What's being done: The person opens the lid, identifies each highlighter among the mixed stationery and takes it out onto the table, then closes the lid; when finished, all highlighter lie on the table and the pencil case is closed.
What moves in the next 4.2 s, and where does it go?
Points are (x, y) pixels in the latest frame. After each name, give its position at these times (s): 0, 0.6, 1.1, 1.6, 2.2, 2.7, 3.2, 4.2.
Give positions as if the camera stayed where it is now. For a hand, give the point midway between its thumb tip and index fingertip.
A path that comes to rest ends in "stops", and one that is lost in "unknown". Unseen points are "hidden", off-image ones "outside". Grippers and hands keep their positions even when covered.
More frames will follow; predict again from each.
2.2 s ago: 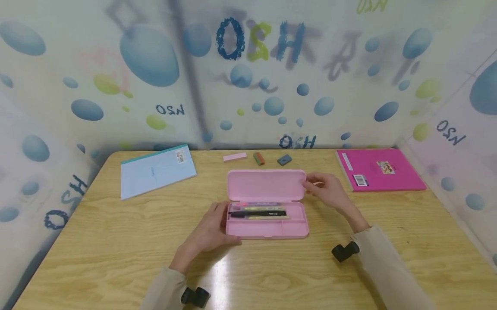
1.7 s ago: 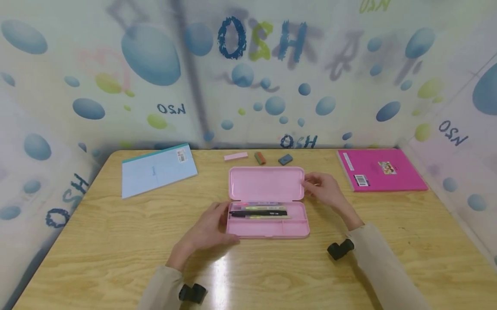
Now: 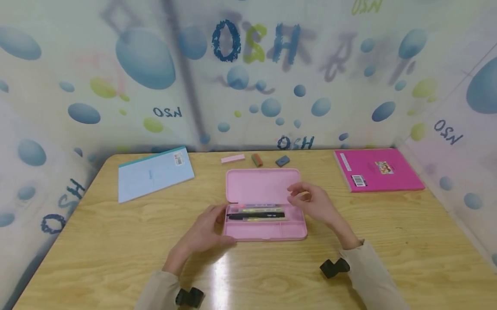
pale yellow highlighter: (260, 210) (260, 210) (260, 210) (262, 210) (262, 209) (262, 207) (269, 204) (316, 176)
right hand: (284, 196) (278, 205) (277, 211) (278, 211) (277, 211) (278, 205) (285, 197) (334, 174)

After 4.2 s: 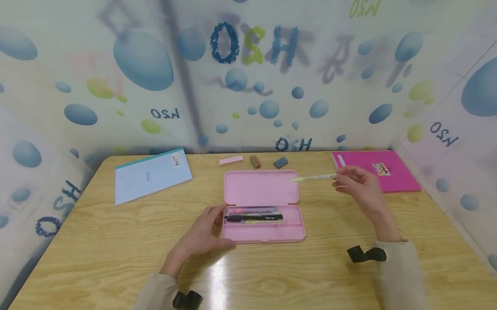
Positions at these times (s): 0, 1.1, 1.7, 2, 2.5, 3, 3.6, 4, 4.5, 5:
pale yellow highlighter: (315, 177) (324, 191) (322, 196) (323, 197) stops
right hand: (332, 176) (339, 188) (340, 194) (339, 197) (338, 200) (341, 194) (334, 172) (311, 180) (286, 196) (267, 205)

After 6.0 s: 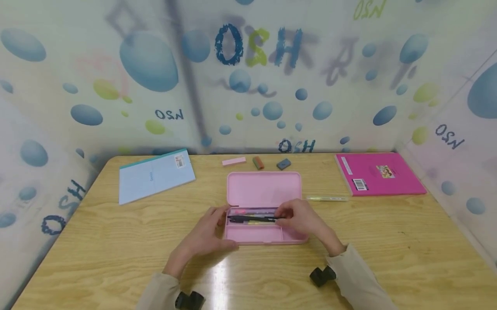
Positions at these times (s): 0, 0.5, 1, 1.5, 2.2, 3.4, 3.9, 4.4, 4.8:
black pen: (257, 219) (258, 218) (260, 214) (263, 212) (275, 200) (292, 189) (314, 195) (326, 198) (328, 200)
right hand: (272, 220) (273, 218) (280, 208) (282, 203) (295, 189) (315, 183) (336, 190) (347, 193) (348, 196)

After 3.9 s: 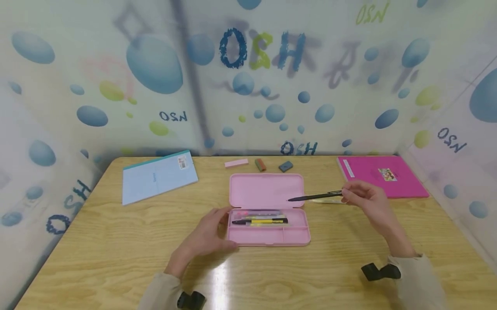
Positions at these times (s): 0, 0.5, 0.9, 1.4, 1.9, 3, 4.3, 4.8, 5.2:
black pen: (317, 196) (328, 199) (331, 201) (334, 206) (332, 207) (332, 204) (336, 204) stops
right hand: (339, 192) (350, 195) (351, 198) (354, 201) (348, 204) (348, 199) (285, 184) (274, 203) (271, 212)

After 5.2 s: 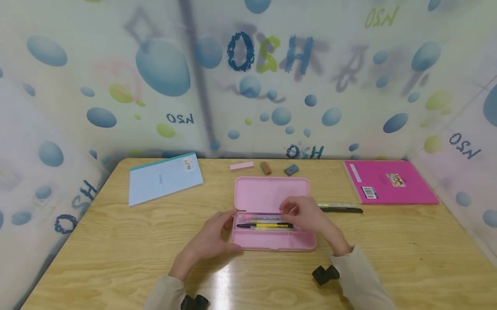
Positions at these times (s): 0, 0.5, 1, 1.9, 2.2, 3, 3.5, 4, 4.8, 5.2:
pink and purple highlighter: (263, 218) (264, 218) (264, 218) (271, 210) (276, 204) (287, 190) (309, 193) (332, 198) (344, 210) (343, 211)
right hand: (277, 215) (276, 220) (277, 220) (284, 204) (287, 199) (304, 188) (326, 191) (350, 197) (359, 206) (360, 209)

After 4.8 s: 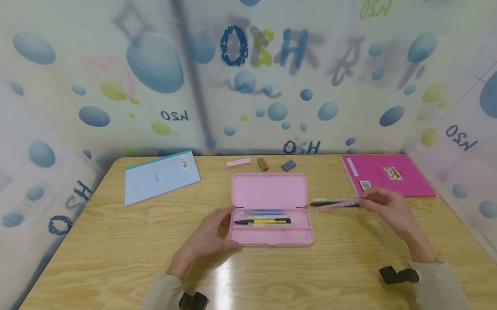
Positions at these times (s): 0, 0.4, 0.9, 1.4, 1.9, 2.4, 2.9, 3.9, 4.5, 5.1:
right hand: (357, 201) (357, 203) (357, 210) (357, 212) (357, 207) (344, 193) (307, 194) (287, 208) (285, 218) (287, 226)

